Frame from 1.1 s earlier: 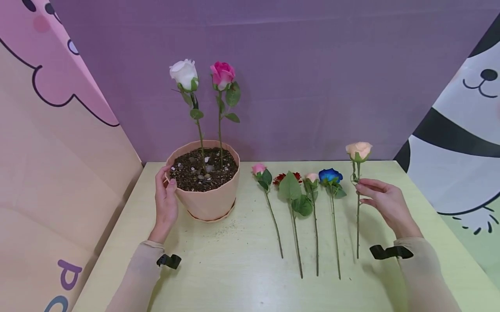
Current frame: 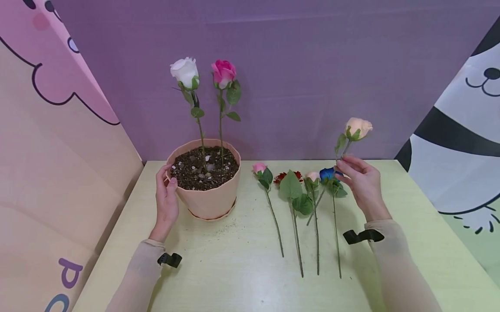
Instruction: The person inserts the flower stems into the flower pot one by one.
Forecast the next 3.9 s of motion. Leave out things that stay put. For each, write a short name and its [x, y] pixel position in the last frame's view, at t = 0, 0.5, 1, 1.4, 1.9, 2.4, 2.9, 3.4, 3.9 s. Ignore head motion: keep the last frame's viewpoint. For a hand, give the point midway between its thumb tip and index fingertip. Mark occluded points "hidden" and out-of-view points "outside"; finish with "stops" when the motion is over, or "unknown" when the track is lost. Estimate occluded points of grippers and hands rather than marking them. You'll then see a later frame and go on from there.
large peach rose: [338, 165] [326, 154] [315, 146] [304, 143] [292, 132] [279, 120] [257, 116] [235, 114] [221, 119]
right hand: [345, 161] [334, 151] [322, 144] [312, 141] [303, 129] [291, 117] [269, 114] [245, 114] [229, 123]

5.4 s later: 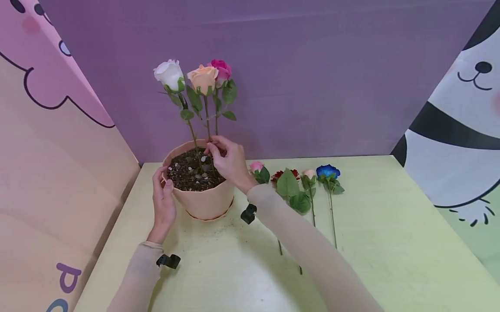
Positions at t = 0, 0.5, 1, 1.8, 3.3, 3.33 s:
large peach rose: [208, 125] [206, 123] [212, 122] [213, 122] [221, 122] [221, 122]

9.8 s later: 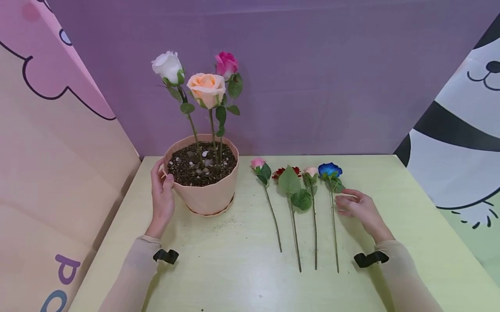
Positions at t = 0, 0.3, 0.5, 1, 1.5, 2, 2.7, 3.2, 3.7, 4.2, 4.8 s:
blue rose: [333, 205] [333, 205] [332, 206] [331, 205] [334, 199] [334, 182] [328, 160] [323, 141] [312, 110] [290, 87] [259, 81]
right hand: [345, 193] [340, 196] [340, 198] [337, 198] [340, 192] [344, 178] [339, 158] [330, 142] [318, 119] [295, 96] [264, 93]

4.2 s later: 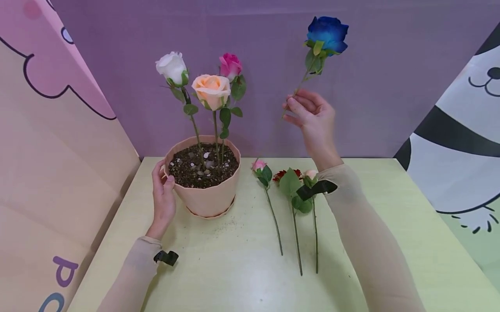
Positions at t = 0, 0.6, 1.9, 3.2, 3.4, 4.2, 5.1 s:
blue rose: [297, 90] [265, 83] [239, 112] [243, 111] stops
right hand: [299, 99] [268, 95] [246, 130] [244, 137] [246, 137] [272, 136] [316, 163]

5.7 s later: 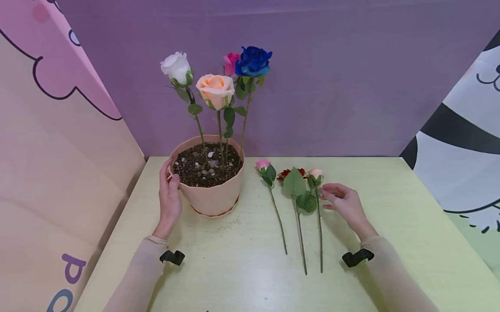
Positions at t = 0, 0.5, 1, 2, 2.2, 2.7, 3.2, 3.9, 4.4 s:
small peach rose: [319, 211] [319, 211] [318, 211] [320, 203] [318, 197] [315, 185] [318, 168] [314, 140] [303, 117]
right hand: [329, 188] [327, 198] [325, 199] [328, 192] [328, 188] [328, 175] [327, 160] [321, 138] [307, 118]

